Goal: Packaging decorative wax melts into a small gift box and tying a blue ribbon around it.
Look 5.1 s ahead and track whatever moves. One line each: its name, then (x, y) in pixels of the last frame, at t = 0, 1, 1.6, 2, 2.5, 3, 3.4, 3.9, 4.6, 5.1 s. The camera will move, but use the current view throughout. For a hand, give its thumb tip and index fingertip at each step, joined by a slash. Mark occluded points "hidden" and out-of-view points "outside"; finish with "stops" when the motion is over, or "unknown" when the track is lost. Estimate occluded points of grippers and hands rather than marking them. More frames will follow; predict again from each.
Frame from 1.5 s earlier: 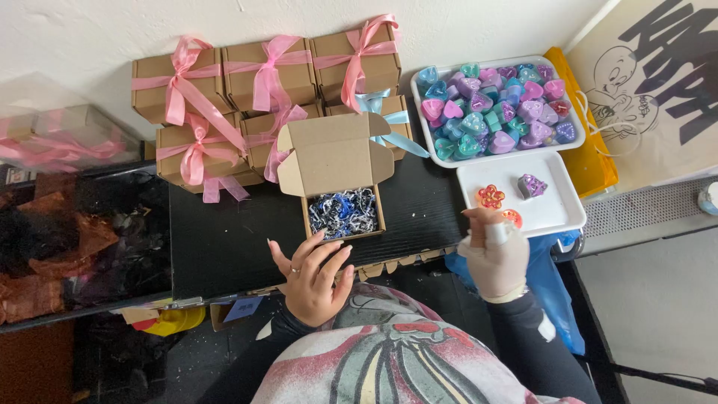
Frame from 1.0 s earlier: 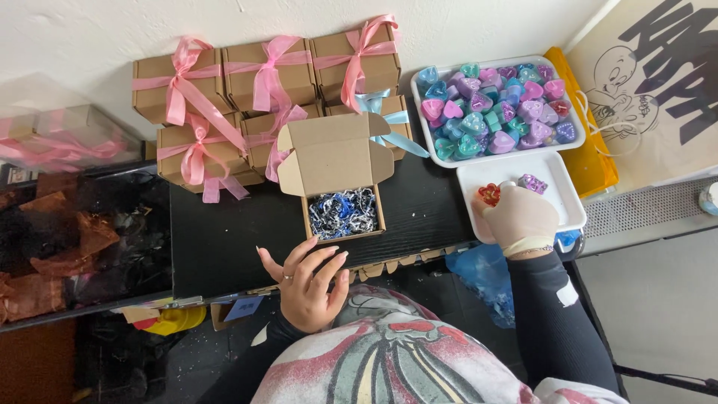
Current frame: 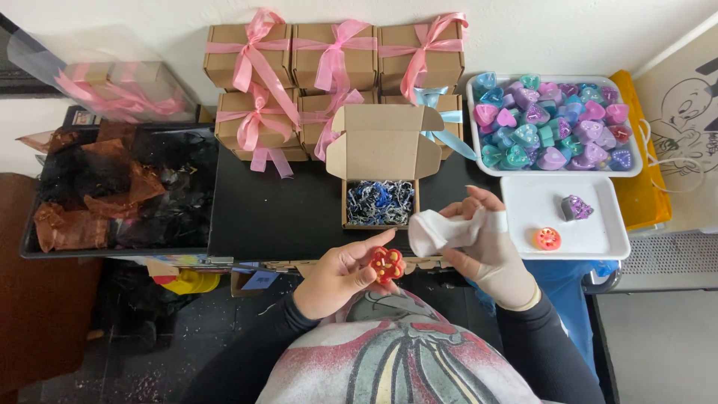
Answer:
red flower-shaped wax melt: (386, 265) (375, 262) (380, 256) (376, 230) (379, 223) (390, 235) (378, 214) (335, 211) (326, 213) (318, 215)
round orange-pink wax melt: (546, 238) (546, 238) (546, 238) (546, 238) (546, 238) (546, 238) (546, 238) (546, 238) (465, 232) (385, 260)
white wiping cloth: (440, 231) (402, 261) (410, 267) (398, 255) (398, 242) (409, 221) (395, 265) hidden hidden (423, 254)
left hand: (373, 270)/(391, 232) (370, 273)/(385, 240) (375, 284)/(381, 236) (380, 256)/(373, 222) (379, 253)/(381, 223) (391, 269)/(382, 235) (374, 242)/(363, 214) (333, 234)/(318, 213) (350, 234)/(344, 210) (377, 272)/(389, 233)
right hand: (443, 254)/(467, 188) (394, 278)/(403, 255) (392, 273)/(413, 262) (399, 260)/(408, 259) (403, 256)/(402, 258) (419, 221)/(407, 200) (403, 276)/(392, 270) (548, 235)/(573, 230) (463, 238)/(468, 203) (404, 293)/(403, 227)

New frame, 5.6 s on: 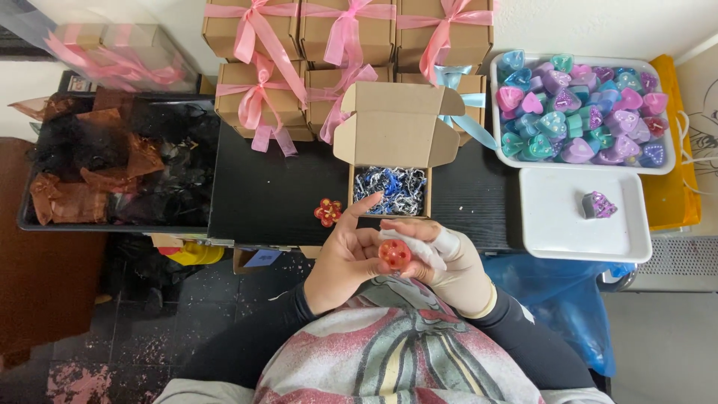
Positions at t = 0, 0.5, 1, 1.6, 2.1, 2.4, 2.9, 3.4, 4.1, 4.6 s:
round orange-pink wax melt: (394, 255) (372, 221) (391, 257) (400, 299) (397, 297) (328, 253) (319, 236) (308, 233) (299, 213) (310, 211)
white wiping cloth: (417, 251) (404, 266) (409, 242) (410, 287) (422, 295) (429, 230) (462, 206) (454, 185) (510, 201) (510, 201)
left hand: (383, 266)/(377, 197) (374, 243)/(367, 198) (396, 283)/(396, 237) (404, 327)/(419, 288) (409, 336)/(415, 281) (356, 279)/(333, 233) (343, 256)/(327, 214) (331, 249)/(310, 211) (312, 225)/(289, 203) (219, 194)/(199, 183)
right hand: (405, 271)/(395, 225) (402, 245)/(389, 237) (427, 271)/(402, 215) (425, 315)/(379, 296) (419, 307)/(413, 312) (440, 241)/(447, 223) (464, 226)/(464, 200) (455, 207)/(455, 187) (450, 216)/(455, 204) (437, 197)/(437, 200)

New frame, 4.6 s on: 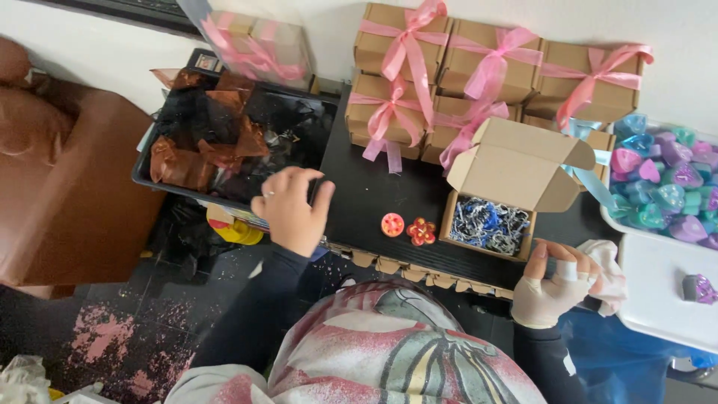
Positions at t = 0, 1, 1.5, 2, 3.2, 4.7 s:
brown organza drawstring bag: (222, 154) (222, 154) (219, 149) (223, 154) (448, 282) (391, 257)
left hand: (330, 189)/(317, 175) (257, 140)/(230, 119) (212, 128)/(201, 146) (214, 145)/(210, 145) (432, 262)/(413, 270) (386, 266)/(397, 238)
right hand: (538, 247)/(537, 249) (537, 251)/(538, 252) (540, 253)/(539, 250) (542, 253)/(538, 251) (459, 304)/(480, 308) (418, 241)/(423, 208)

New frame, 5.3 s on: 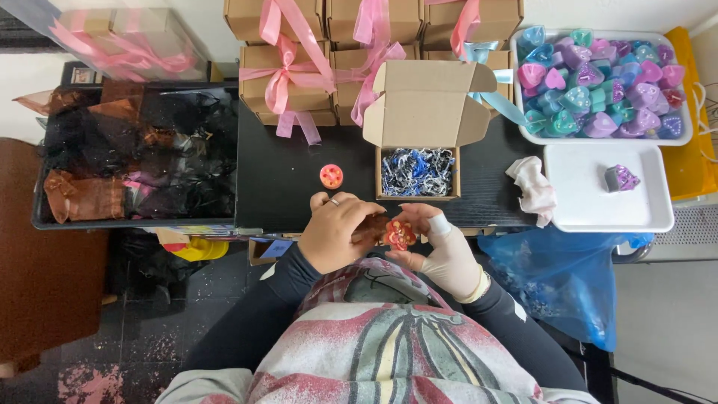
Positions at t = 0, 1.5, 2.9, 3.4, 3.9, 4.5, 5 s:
red flower-shaped wax melt: (398, 235) (381, 222) (368, 226) (368, 236) (368, 237) (385, 224) (389, 221)
brown organza drawstring bag: (371, 230) (376, 225) (372, 226) (371, 234) (371, 231) (387, 220) (393, 217)
left hand: (376, 238)/(380, 212) (379, 243)/(383, 200) (381, 234)/(386, 201) (372, 214)/(376, 214) (364, 198)/(364, 195) (344, 193)/(340, 192) (400, 230)/(383, 205)
right hand: (392, 260)/(403, 209) (387, 245)/(388, 209) (378, 244)/(378, 226) (385, 234)/(379, 218) (390, 228)/(389, 216) (432, 225)/(414, 209) (425, 225)/(424, 221)

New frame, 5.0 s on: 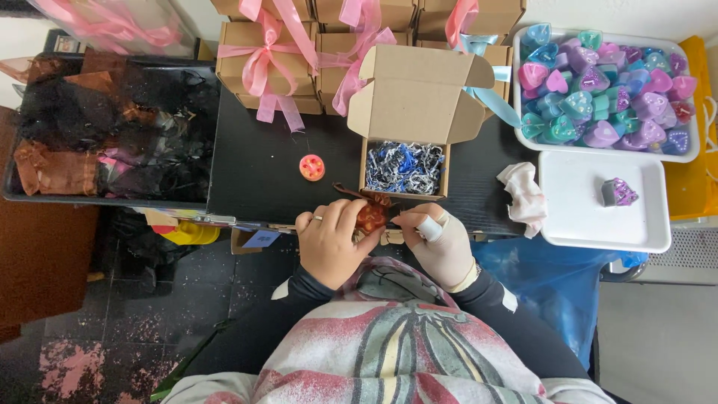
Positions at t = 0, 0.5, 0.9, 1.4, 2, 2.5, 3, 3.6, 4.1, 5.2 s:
red flower-shaped wax melt: (369, 219) (376, 231) (414, 175) (392, 173) stops
round orange-pink wax melt: (312, 167) (312, 167) (312, 167) (312, 167) (321, 166) (372, 215) (409, 234) (427, 211) (398, 231) (409, 215)
brown organza drawstring bag: (371, 214) (378, 227) (417, 171) (394, 167) stops
brown organza drawstring bag: hidden hidden hidden hidden hidden hidden (345, 213) (383, 208) (366, 210) (363, 246)
left hand: (380, 230)/(363, 202) (386, 250)/(371, 216) (367, 217)/(358, 192) (329, 190)/(321, 171) (332, 185)/(317, 157) (382, 238)/(376, 194) (341, 228)/(344, 161) (338, 214)/(331, 203) (340, 205)/(341, 204) (357, 226)/(358, 193)
right hand: (405, 226)/(403, 221) (386, 240)/(401, 207) (427, 166)/(447, 145) (397, 161)/(400, 138) (395, 184)/(381, 150) (390, 237)/(383, 179) (416, 259)/(400, 217) (437, 233)/(418, 196) (404, 258)/(396, 214) (422, 239)/(398, 198)

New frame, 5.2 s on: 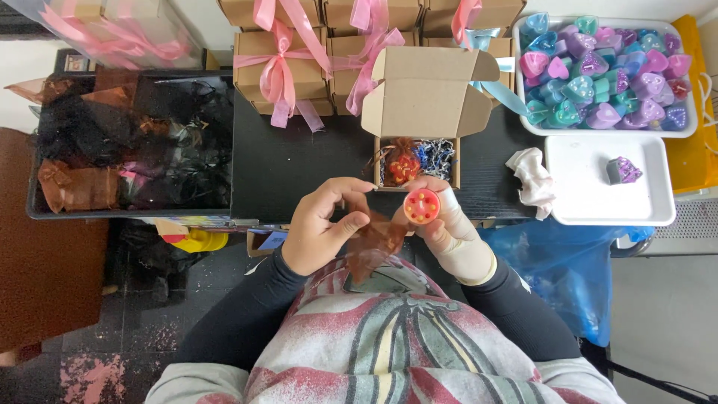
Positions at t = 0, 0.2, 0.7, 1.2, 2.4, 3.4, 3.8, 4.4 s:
round orange-pink wax melt: (422, 205) (420, 212) (432, 221) (422, 234) (353, 200) (333, 190) (339, 194) (351, 191)
brown organza drawstring bag: (375, 239) (377, 222) (392, 232) (407, 238) (353, 200) (341, 183) (342, 189) (355, 186)
open cardboard gift box with shredded filler: (416, 163) (416, 163) (416, 163) (416, 163) (402, 155) stops
left hand: (367, 219)/(367, 187) (383, 256)/(374, 171) (394, 257)/(404, 205) (419, 258)/(426, 200) (352, 216)/(349, 157) (322, 160)/(324, 143) (306, 161)/(305, 147) (366, 201)/(348, 171)
right hand: (434, 228)/(406, 190) (425, 235)/(416, 192) (431, 243)/(424, 200) (421, 261)/(422, 216) (356, 222)/(367, 211) (367, 198)/(366, 178) (382, 204)/(383, 196) (386, 211)/(391, 196)

